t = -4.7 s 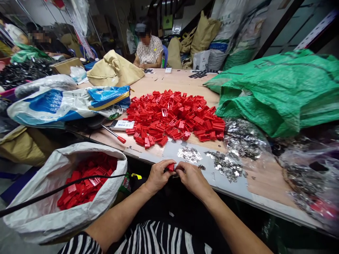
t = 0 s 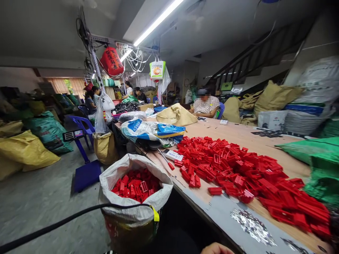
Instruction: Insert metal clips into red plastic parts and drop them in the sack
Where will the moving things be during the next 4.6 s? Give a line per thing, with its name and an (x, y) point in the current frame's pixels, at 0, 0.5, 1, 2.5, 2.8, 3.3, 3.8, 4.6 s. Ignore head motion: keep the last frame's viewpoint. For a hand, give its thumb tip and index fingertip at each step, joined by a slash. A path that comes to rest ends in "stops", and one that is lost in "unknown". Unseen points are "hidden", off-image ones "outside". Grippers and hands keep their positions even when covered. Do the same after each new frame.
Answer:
red plastic part: hidden hidden outside outside outside (230, 248) (227, 249) outside
small metal clip: hidden hidden hidden hidden outside outside (233, 251) hidden

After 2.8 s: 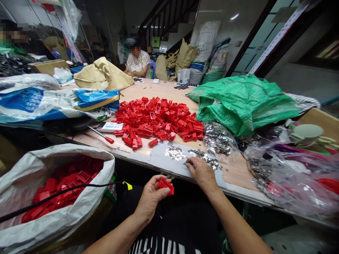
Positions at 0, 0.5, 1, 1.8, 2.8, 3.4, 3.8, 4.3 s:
red plastic part: (165, 186) (164, 176) (162, 180) (167, 186) (154, 169) (157, 170) (164, 173) (163, 163)
small yellow-handled metal pick: hidden hidden (171, 179) (179, 180) hidden hidden hidden (173, 167)
small metal clip: (186, 162) (173, 175) (166, 178) hidden hidden hidden hidden hidden
left hand: (170, 188)/(166, 177) (171, 182)/(167, 169) (169, 184)/(166, 171) (174, 192)/(172, 180) (156, 171)/(153, 162) (156, 169)/(157, 159) (165, 175)/(164, 162) (167, 167)/(169, 157)
right hand: (189, 163)/(187, 163) (176, 178)/(175, 179) (173, 181)/(168, 182) (172, 184)/(174, 183) (173, 156)/(173, 157) (164, 172)/(164, 177) (171, 176)/(170, 172) (176, 169)/(171, 166)

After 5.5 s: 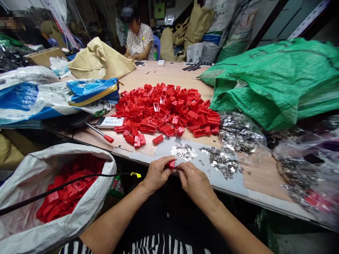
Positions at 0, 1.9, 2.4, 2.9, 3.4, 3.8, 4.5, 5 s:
red plastic part: (158, 140) (158, 140) (155, 148) (165, 177) (168, 180) (168, 182) (169, 187) (170, 187)
small metal clip: hidden hidden hidden hidden (202, 161) (188, 175) (176, 182) (179, 183)
left hand: (173, 168)/(177, 159) (139, 173)/(154, 171) (148, 172)/(150, 165) (167, 180)/(163, 169) (171, 187)/(167, 174) (173, 189)/(168, 176) (174, 191)/(174, 181) (174, 193)/(173, 182)
right hand: (181, 170)/(176, 170) (101, 169)/(91, 152) (160, 150)/(156, 149) (199, 165)/(198, 161) (205, 162)/(205, 162) (191, 175)/(191, 176) (179, 185)/(176, 188) (183, 185)/(183, 187)

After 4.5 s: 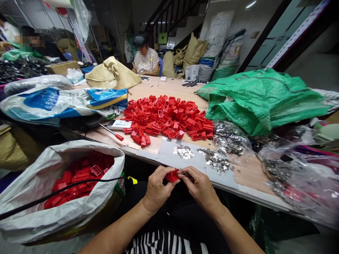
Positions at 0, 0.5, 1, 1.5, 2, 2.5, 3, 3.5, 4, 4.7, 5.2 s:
red plastic part: (173, 176) (173, 176) (174, 179) (175, 179) (175, 179) (176, 180) (177, 183) (177, 184) (172, 174) (172, 175) (179, 181)
left hand: (177, 179)/(177, 170) (177, 180)/(177, 170) (177, 181)/(178, 172) (178, 182)/(179, 173) (179, 182)/(179, 173) (180, 184)/(179, 176) (182, 189)/(180, 179) (182, 192)/(181, 181) (173, 180)/(171, 171) (172, 179)/(167, 170) (178, 185)/(172, 175)
right hand: (181, 174)/(178, 177) (185, 174)/(184, 177) (180, 174)/(181, 179) (182, 175)/(183, 180) (182, 173)/(184, 177) (180, 175)/(184, 178) (182, 183)/(184, 182) (184, 185)/(182, 182) (204, 154)/(203, 153) (207, 155)/(206, 155) outside

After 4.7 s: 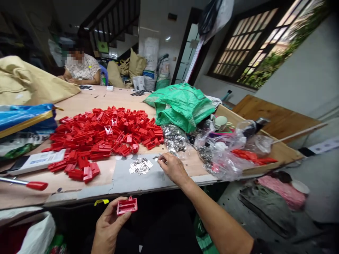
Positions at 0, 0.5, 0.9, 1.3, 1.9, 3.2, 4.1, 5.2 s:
red plastic part: (127, 206) (134, 209) (134, 209) (134, 209) (135, 207) (127, 206) (135, 209) (129, 190)
small yellow-handled metal pick: hidden hidden hidden hidden hidden hidden (147, 191) (140, 185)
left hand: (129, 209)/(124, 198) (136, 214)/(131, 201) (136, 214)/(130, 200) (137, 214)/(132, 201) (138, 212)/(133, 200) (132, 209)/(128, 199) (138, 209)/(138, 197) (134, 194)/(133, 182)
right hand: (160, 160)/(159, 162) (236, 151)/(235, 153) (236, 151)/(235, 152) (233, 152)/(233, 154) (181, 169)/(180, 169) (150, 163)/(150, 163) (137, 197)/(144, 199) (141, 185)/(137, 185)

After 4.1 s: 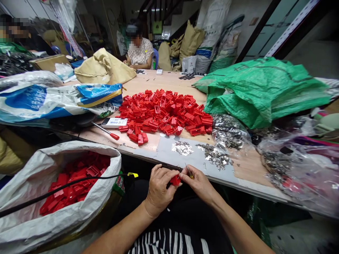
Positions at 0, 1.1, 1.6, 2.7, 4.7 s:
red plastic part: (175, 181) (172, 164) (171, 159) (172, 159) hidden
small yellow-handled metal pick: (189, 171) (182, 164) (177, 164) hidden hidden
left hand: (179, 182)/(181, 172) (176, 169)/(177, 159) (174, 164)/(179, 153) (175, 164)/(177, 155) unknown
right hand: (179, 173)/(184, 177) (184, 164)/(178, 163) (182, 165)/(177, 164) (180, 164)/(176, 165) (110, 161)/(102, 146)

